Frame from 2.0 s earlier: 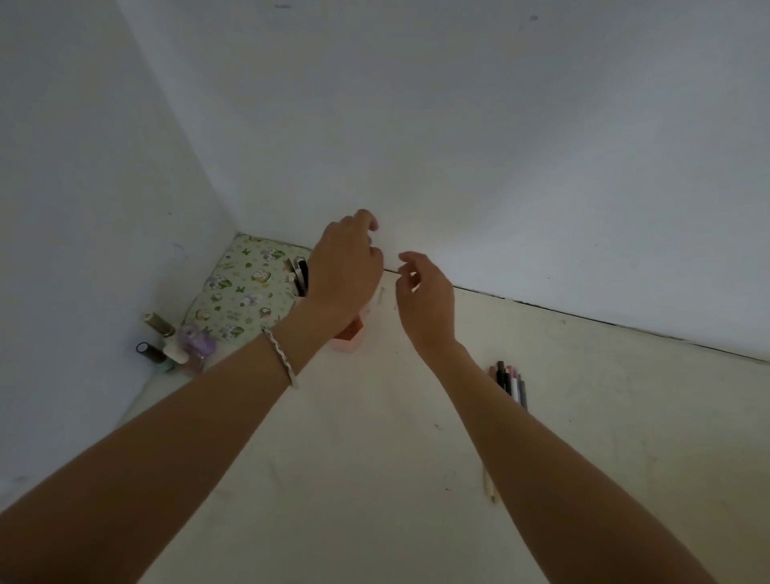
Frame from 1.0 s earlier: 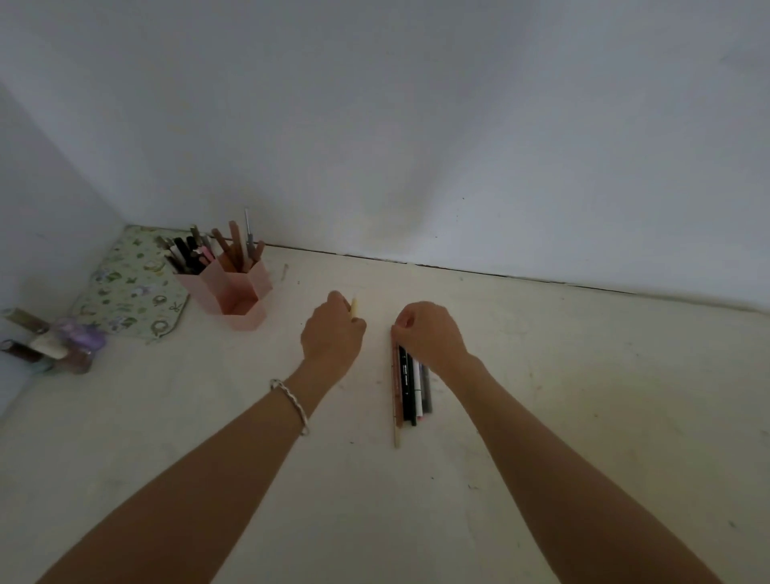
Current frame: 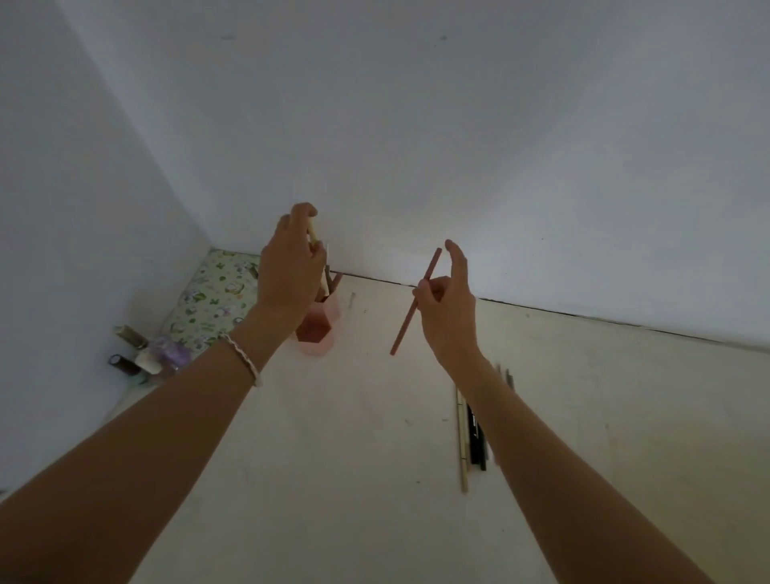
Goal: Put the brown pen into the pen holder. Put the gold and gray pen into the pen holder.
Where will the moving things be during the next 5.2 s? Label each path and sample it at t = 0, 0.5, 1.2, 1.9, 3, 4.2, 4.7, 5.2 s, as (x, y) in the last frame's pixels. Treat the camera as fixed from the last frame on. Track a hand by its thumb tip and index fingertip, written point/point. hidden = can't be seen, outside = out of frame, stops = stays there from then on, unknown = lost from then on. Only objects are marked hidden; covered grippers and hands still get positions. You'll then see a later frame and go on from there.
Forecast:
brown pen: (415, 302) (358, 247) (336, 272) stops
slim gold pen: hidden hidden (459, 411) (473, 416) (458, 389) hidden hidden hidden
gray pen: (510, 384) (510, 384) (510, 384) (510, 384) (551, 418) (323, 248) hidden hidden
left hand: (317, 242)/(313, 215) (290, 222)/(295, 217) (423, 342)/(430, 333) (466, 399)/(457, 404) (452, 346)/(446, 343) (282, 209)/(287, 209) (393, 299)/(398, 289) (467, 390)/(459, 390)
right hand: (424, 283)/(445, 245) (371, 237)/(395, 211) (458, 295)/(444, 287) (570, 356)/(552, 346) (550, 405)/(547, 383) (336, 254)/(343, 222) (426, 283)/(413, 260) (562, 344)/(551, 324)

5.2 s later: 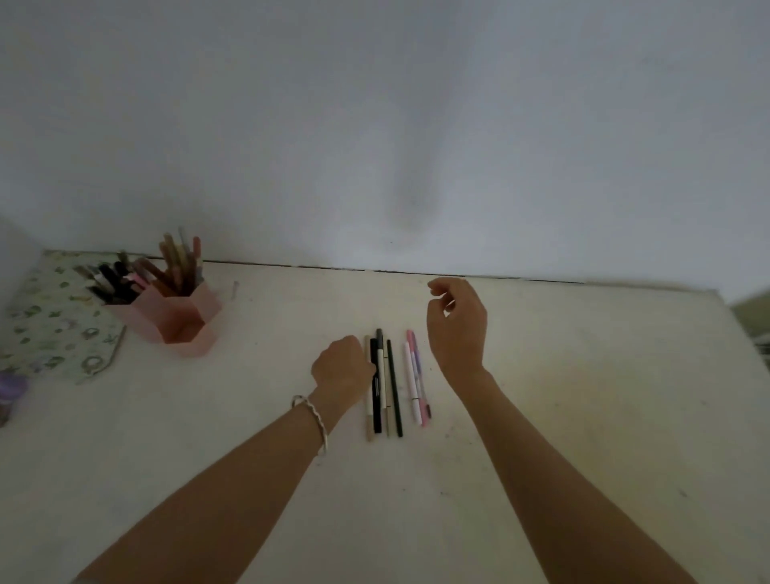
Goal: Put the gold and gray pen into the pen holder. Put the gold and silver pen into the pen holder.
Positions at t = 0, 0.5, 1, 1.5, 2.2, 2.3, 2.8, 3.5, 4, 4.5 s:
thick beige-gold pen: (368, 390) (354, 326) (334, 275) (149, 212) (170, 259) stops
silver and lavender pen: (421, 374) (421, 374) (417, 374) (343, 290) (200, 239) (192, 264) stops
thick black pen: (375, 385) (375, 385) (375, 385) (375, 385) (375, 385) (375, 385) (375, 385) (379, 386) (341, 305) (323, 287)
pink pen: (417, 378) (417, 378) (417, 378) (417, 378) (417, 378) (417, 378) (417, 378) (417, 378) (417, 378) (401, 370)
left hand: (365, 364)/(356, 366) (355, 337)/(343, 335) (337, 282)/(324, 233) (145, 196)/(107, 144) (93, 191)/(100, 167) (90, 192)/(98, 167) (314, 309)/(325, 298) (378, 362)/(360, 353) (337, 320)/(334, 289) (319, 299)/(325, 264)
right hand: (441, 306)/(429, 288) (450, 327)/(438, 318) (413, 354)/(414, 354) (344, 272)/(356, 231) (191, 231)/(201, 196) (184, 256)/(171, 227) (362, 266)/(354, 234) (469, 347)/(458, 327) (428, 347)/(423, 346) (403, 352)/(402, 339)

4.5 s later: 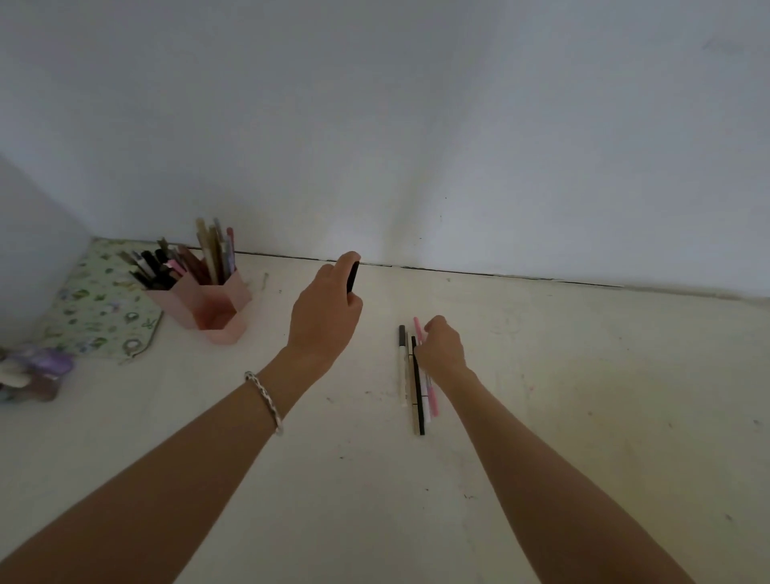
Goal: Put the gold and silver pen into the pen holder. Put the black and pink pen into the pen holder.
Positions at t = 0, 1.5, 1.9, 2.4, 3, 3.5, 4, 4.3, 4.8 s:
thick black pen: (351, 281) hidden (216, 257) stops
pink pen: (426, 367) hidden (227, 251) stops
cream pen with dark gray cap: (404, 365) (404, 365) (404, 365) (405, 359) (348, 275) (181, 217) hidden hidden hidden
white pen: (425, 380) (425, 380) (425, 380) (425, 380) (429, 373) (317, 252) (228, 256) (225, 262) (220, 271)
left hand: (347, 292)/(354, 258) (187, 204)/(196, 184) (387, 332)/(383, 318) (400, 359)/(391, 325) (356, 286)/(348, 235) (191, 213)/(177, 181) (152, 193)/(158, 176) (170, 208)/(179, 179) (394, 355)/(391, 348)
right hand: (428, 349)/(428, 337) (274, 260)/(253, 224) (431, 279)/(420, 255) (469, 338)/(463, 313) (435, 363)/(431, 328) (316, 252)/(326, 206) (223, 244)/(228, 218) (258, 270)/(236, 236) (445, 300)/(440, 272)

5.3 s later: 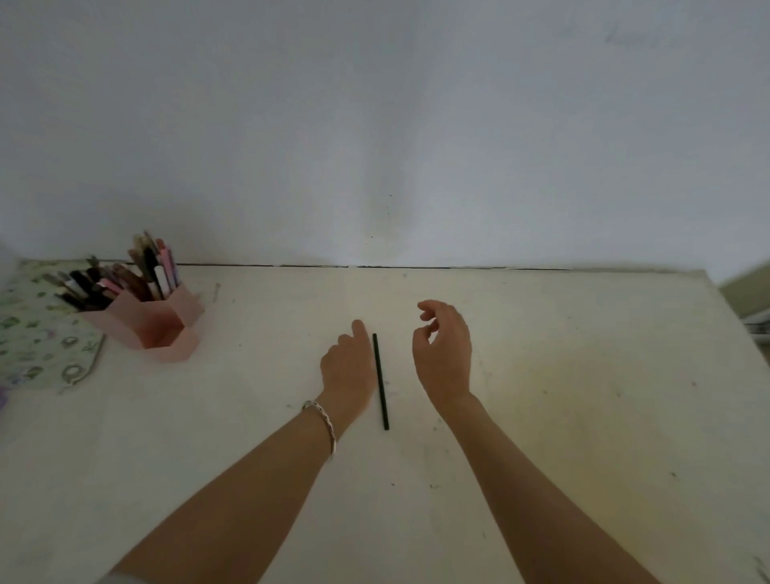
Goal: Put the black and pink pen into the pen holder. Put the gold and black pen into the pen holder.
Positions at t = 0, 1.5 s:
thin black pencil: (381, 382) (133, 238)
left hand: (360, 359)/(356, 326) (60, 219)/(63, 198)
right hand: (427, 331)/(419, 306) (152, 238)/(150, 206)

